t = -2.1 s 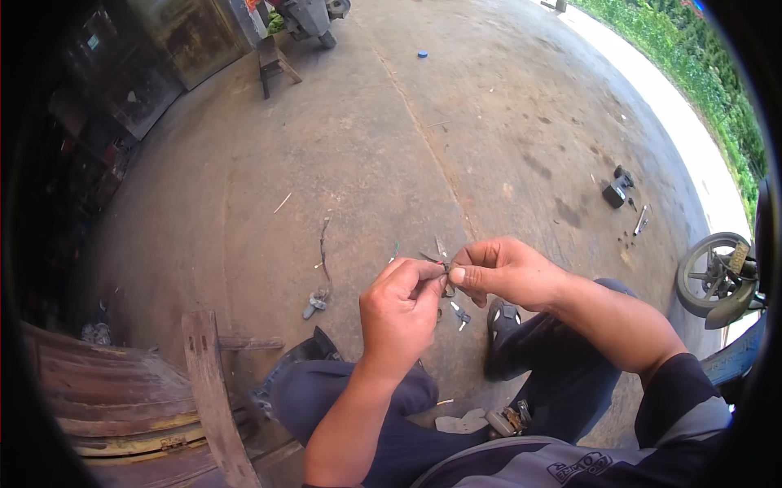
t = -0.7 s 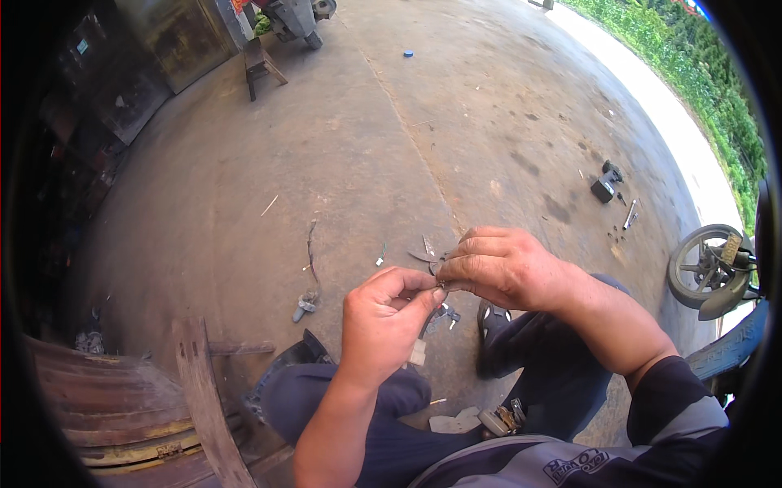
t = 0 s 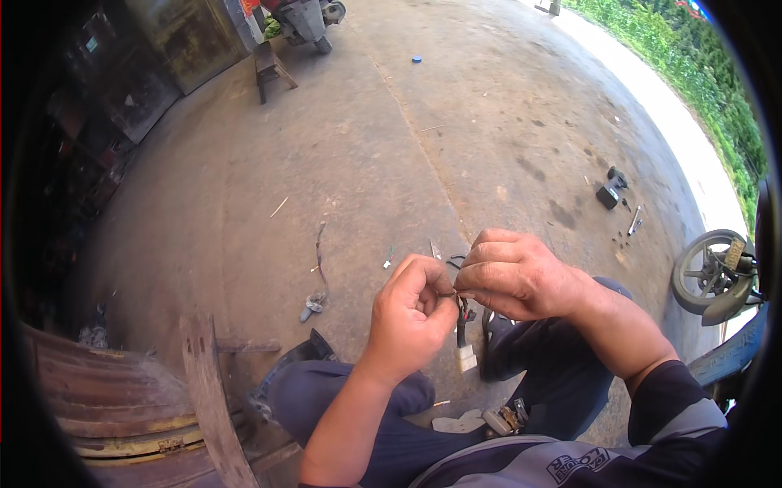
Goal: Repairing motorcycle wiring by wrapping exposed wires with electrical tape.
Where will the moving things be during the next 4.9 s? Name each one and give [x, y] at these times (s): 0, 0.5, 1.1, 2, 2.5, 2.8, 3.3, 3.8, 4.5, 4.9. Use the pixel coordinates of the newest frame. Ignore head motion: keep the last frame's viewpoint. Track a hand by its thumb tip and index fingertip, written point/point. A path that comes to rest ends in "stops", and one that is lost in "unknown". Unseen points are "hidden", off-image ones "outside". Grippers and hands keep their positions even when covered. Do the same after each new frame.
ignition switch with black wire harness and white connector: [459, 298] [462, 296] [451, 276] [450, 275] [448, 283] [449, 278] [455, 287] [454, 286] [453, 289] [444, 276]
left hand: [450, 300]/[447, 291] [454, 309]/[457, 293] [443, 291]/[446, 276] [434, 291]/[445, 278] [444, 295]/[445, 283] [434, 286]/[442, 270] [449, 297]/[450, 288] [446, 295]/[445, 284] [458, 296]/[452, 292] [436, 281]/[443, 278]
right hand: [470, 298]/[462, 284] [477, 292]/[467, 282] [458, 285]/[462, 291] [451, 284]/[456, 288] [458, 303]/[450, 279] [453, 268]/[456, 292] [468, 290]/[470, 274] [461, 293]/[457, 267] [454, 285]/[465, 278] [460, 284]/[450, 266]

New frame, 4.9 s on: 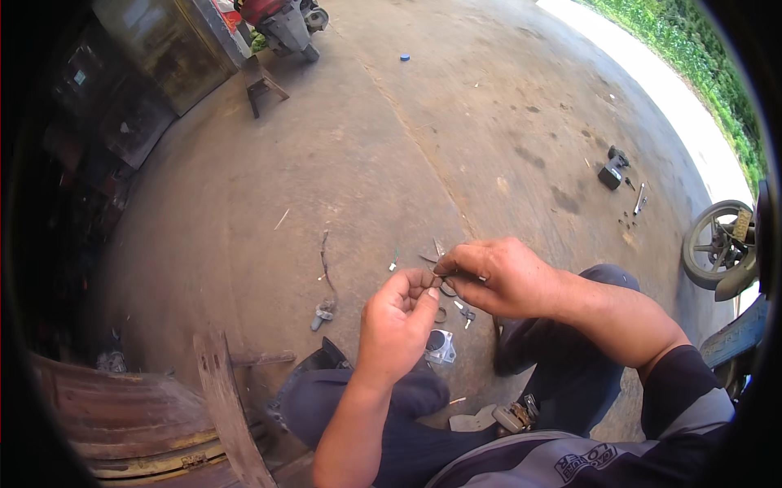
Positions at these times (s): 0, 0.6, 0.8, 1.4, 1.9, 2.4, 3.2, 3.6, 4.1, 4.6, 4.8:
ignition switch with black wire harness and white connector: [440, 281] [445, 284] [444, 283] [444, 289] [447, 294] [443, 290] [447, 277] [447, 293] [459, 287] [443, 287] [442, 283]
left hand: [433, 286]/[439, 282] [436, 287]/[440, 272] [435, 289]/[439, 276] [446, 295]/[439, 285] [453, 301]/[444, 296] [445, 302]/[441, 294] [438, 284]/[440, 272] [439, 296]/[436, 291] [445, 288]/[453, 288] [432, 281]/[442, 282] [431, 277]/[441, 279]
right hand: [457, 287]/[445, 270] [460, 294]/[453, 279] [459, 295]/[458, 280] [459, 296]/[459, 283] [463, 299]/[462, 287] [464, 299]/[460, 286] [465, 289]/[467, 276] [466, 298]/[471, 287] [473, 287]/[473, 271] [475, 302]/[469, 292] [468, 298]/[470, 291]

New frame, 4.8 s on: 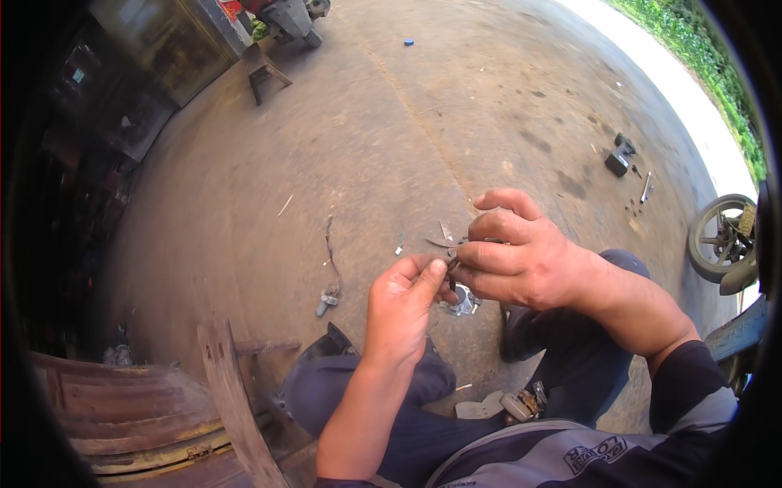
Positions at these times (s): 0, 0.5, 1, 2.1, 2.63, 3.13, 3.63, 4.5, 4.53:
ignition switch with black wire harness and white connector: [450, 267] [453, 262] [460, 274] [403, 246] [324, 239] [343, 228] [376, 235] [403, 248] [403, 247]
roll of black electrical tape: [453, 298] [453, 298] hidden hidden [445, 303] [452, 263] [417, 243] [430, 254] [430, 254]
left hand: [437, 260]/[448, 263] [439, 262]/[448, 261] [456, 270]/[457, 273] [408, 252]/[412, 243] [313, 243]/[329, 239] [341, 241]/[347, 232] [373, 247]/[381, 236] [404, 265]/[400, 255] [404, 266]/[399, 253]
right hand: [476, 283]/[479, 275] [483, 258]/[469, 219] [492, 273]/[479, 260] [471, 172]/[469, 162] [452, 312]/[446, 303] [461, 278]/[456, 266] [423, 270]/[424, 238] [436, 275]/[418, 245] [436, 275]/[417, 245]

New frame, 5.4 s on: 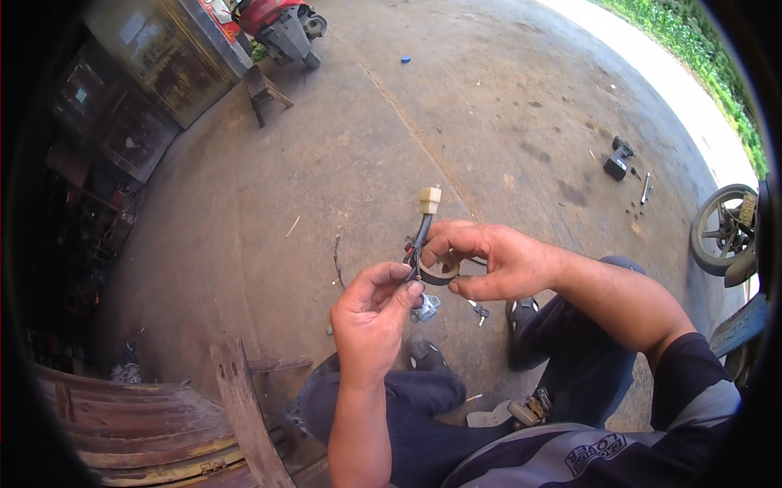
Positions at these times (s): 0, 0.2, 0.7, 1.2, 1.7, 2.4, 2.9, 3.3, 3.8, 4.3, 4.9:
roll of black electrical tape: [437, 268] [438, 267] [442, 268] [447, 278] [446, 286] [457, 261] [461, 269] [467, 266] [467, 263] [456, 270] [458, 276]
left hand: [416, 285]/[405, 267] [416, 282]/[406, 267] [419, 283]/[413, 272] [417, 282]/[422, 267] [418, 276]/[415, 268] [425, 275]/[423, 265] [436, 284]/[425, 279] [430, 279]/[430, 269] [430, 278]/[436, 270] [420, 278]/[422, 269] [432, 276]/[425, 272]
right hand: [459, 291]/[427, 268] [463, 287]/[428, 264] [433, 289]/[432, 266] [445, 293]/[435, 271] [454, 297]/[432, 276] [465, 282]/[450, 249] [469, 294]/[454, 259] [474, 286]/[464, 258] [478, 276]/[462, 255] [459, 282]/[442, 267] [451, 292]/[447, 273]

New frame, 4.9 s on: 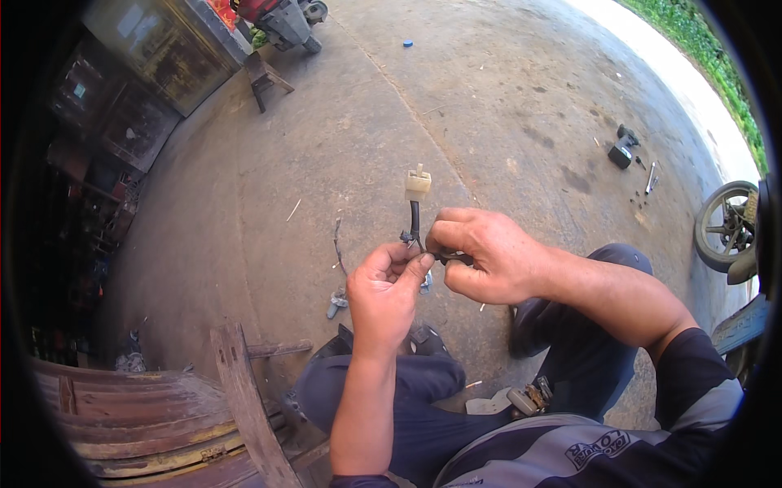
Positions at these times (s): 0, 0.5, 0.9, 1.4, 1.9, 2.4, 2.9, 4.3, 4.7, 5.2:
ignition switch with black wire harness and white connector: [420, 250] [430, 243] [433, 249] [420, 260] [421, 272] [414, 265] [410, 269] [407, 258] [396, 253] [406, 264]
roll of black electrical tape: [456, 257] [458, 242] [468, 239] [458, 257] [461, 254] [461, 254] [462, 253] [450, 256] [446, 268] [458, 251]
left hand: [429, 257]/[423, 254] [421, 259]/[423, 238] [440, 258]/[439, 239] [427, 262]/[430, 254] [433, 272]/[432, 258] [432, 269]/[429, 257] [425, 266]/[429, 257] [418, 258]/[419, 253] [406, 249]/[403, 246] [410, 262]/[420, 252]
right hand: [448, 274]/[444, 255] [440, 248]/[439, 248] [452, 256]/[444, 250] [449, 275]/[442, 245] [451, 277]/[443, 242] [453, 278]/[448, 243] [456, 270]/[450, 243] [449, 275]/[438, 246] [448, 288]/[438, 259] [464, 267]/[443, 248]

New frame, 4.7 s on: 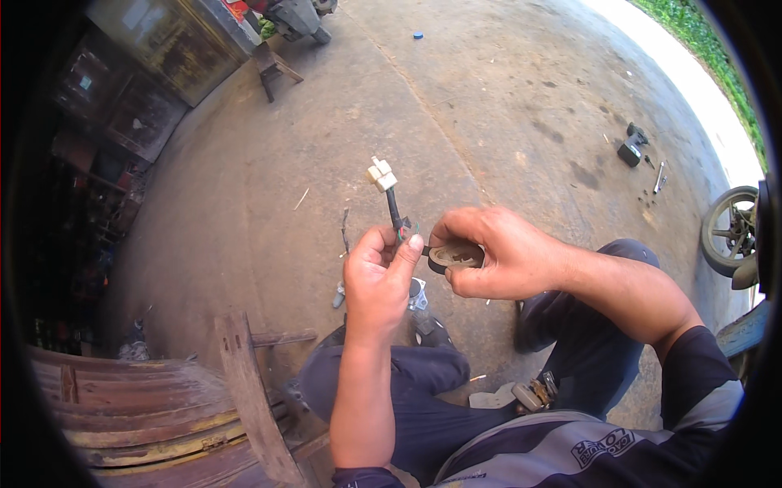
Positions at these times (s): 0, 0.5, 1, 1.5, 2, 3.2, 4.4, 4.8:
ignition switch with black wire harness and white connector: [404, 240] [415, 252] [413, 248] [414, 254] [412, 247] [400, 248] [440, 236] [428, 233]
roll of black electrical tape: [456, 256] [467, 240] [462, 248] [464, 248] [457, 257] [474, 228] [478, 219] hidden
left hand: [415, 236]/[412, 234] [419, 249]/[430, 239] [425, 245]/[424, 240] [428, 246]/[432, 243] [433, 244]/[427, 243] [391, 231]/[414, 223] [442, 249]/[447, 243] [430, 249]/[436, 244]
right hand: [457, 277]/[447, 247] [474, 256]/[452, 237] [471, 264]/[449, 243] [469, 267]/[450, 242] [436, 278]/[443, 249] [440, 239]/[436, 242] [445, 227]/[443, 230] [452, 195]/[449, 211]

